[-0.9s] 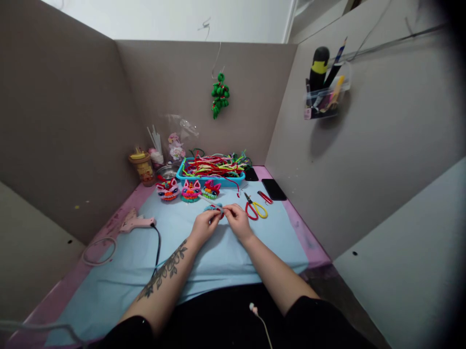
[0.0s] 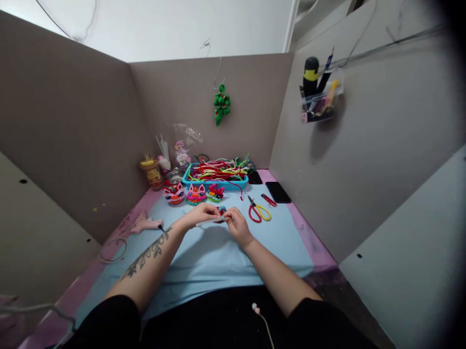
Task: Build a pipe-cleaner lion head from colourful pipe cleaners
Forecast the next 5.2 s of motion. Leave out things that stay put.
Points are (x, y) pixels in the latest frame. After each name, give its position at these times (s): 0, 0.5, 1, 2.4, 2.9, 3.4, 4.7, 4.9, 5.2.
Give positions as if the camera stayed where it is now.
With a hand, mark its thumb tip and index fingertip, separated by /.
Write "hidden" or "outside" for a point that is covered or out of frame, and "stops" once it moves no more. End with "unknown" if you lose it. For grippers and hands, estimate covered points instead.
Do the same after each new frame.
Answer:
single translucent glue stick: (210, 221) (214, 212) hidden hidden hidden (183, 192) (197, 217) (197, 213) (195, 210)
light blue pipe cleaner: (204, 228) (187, 220) (189, 211) hidden hidden hidden (166, 218) stops
clear plastic cup: (165, 167) (165, 167) (165, 167) (166, 166) (169, 165) (165, 154) (187, 202) stops
bunch of translucent glue sticks: (163, 148) (163, 148) (163, 148) (163, 147) (168, 145) (165, 132) (182, 176) (176, 175) (180, 181)
small pink jar: (161, 161) (161, 161) (161, 161) (160, 162) (163, 162) (161, 150) (177, 198) (173, 195) (176, 199)
left hand: (222, 219)/(219, 222) (220, 216)/(221, 217) (223, 206)/(222, 208) unknown
right hand: (226, 217)/(223, 219) (225, 215)/(222, 216) (226, 207)/(226, 203) (160, 159)/(159, 159) (163, 160)/(163, 159) (166, 148)/(163, 149) (181, 199)/(179, 200) (182, 195)/(179, 196) (188, 192)/(190, 183)

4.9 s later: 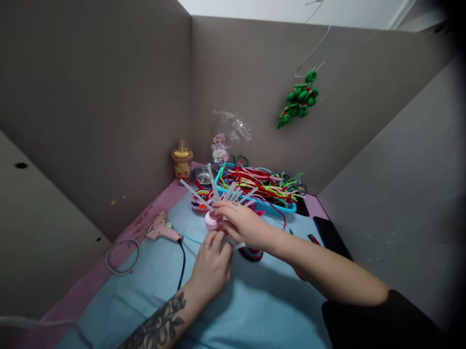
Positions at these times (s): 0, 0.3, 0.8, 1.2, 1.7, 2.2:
single translucent glue stick: (233, 248) (232, 242) (229, 239) (230, 243) (231, 249) (233, 255)
bunch of translucent glue sticks: (226, 197) (224, 200) (230, 176) (221, 213) (232, 214) (224, 208)
right hand: (224, 224)/(220, 224) (230, 217)/(232, 200) (223, 167)/(220, 173) (215, 222)/(214, 218) (217, 223)/(216, 216) (217, 214)/(220, 213)

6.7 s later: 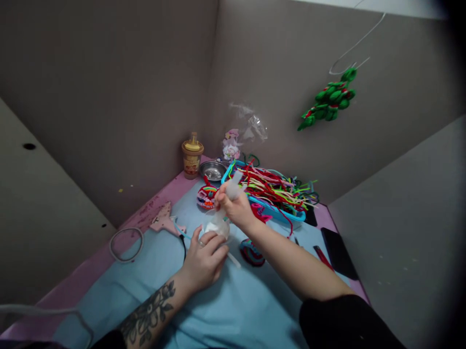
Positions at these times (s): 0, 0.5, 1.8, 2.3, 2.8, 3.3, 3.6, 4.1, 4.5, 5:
single translucent glue stick: (230, 257) (229, 264) hidden (218, 210) (236, 258) (238, 253) stops
light blue pipe cleaner: (182, 234) (183, 232) (210, 214) (216, 267) (225, 345) (226, 341) (226, 340) (224, 336) stops
clear plastic cup: (216, 231) (216, 227) (207, 149) (208, 154) stops
bunch of translucent glue sticks: (229, 197) (224, 204) (210, 138) (214, 140) stops
left hand: (223, 254)/(229, 251) (222, 254)/(229, 252) (234, 244)/(237, 249) (239, 230)/(238, 232) (247, 265)/(240, 264) (252, 270)/(246, 261) (253, 271)/(247, 259) (251, 271)/(249, 265) (251, 271)/(249, 265) (248, 268)/(248, 268)
right hand: (216, 196)/(218, 199) (219, 223)/(219, 218) (216, 139)/(218, 146) (289, 210)/(279, 205) (245, 265)/(241, 257) (254, 268)/(248, 263) (254, 269)/(250, 266) stops

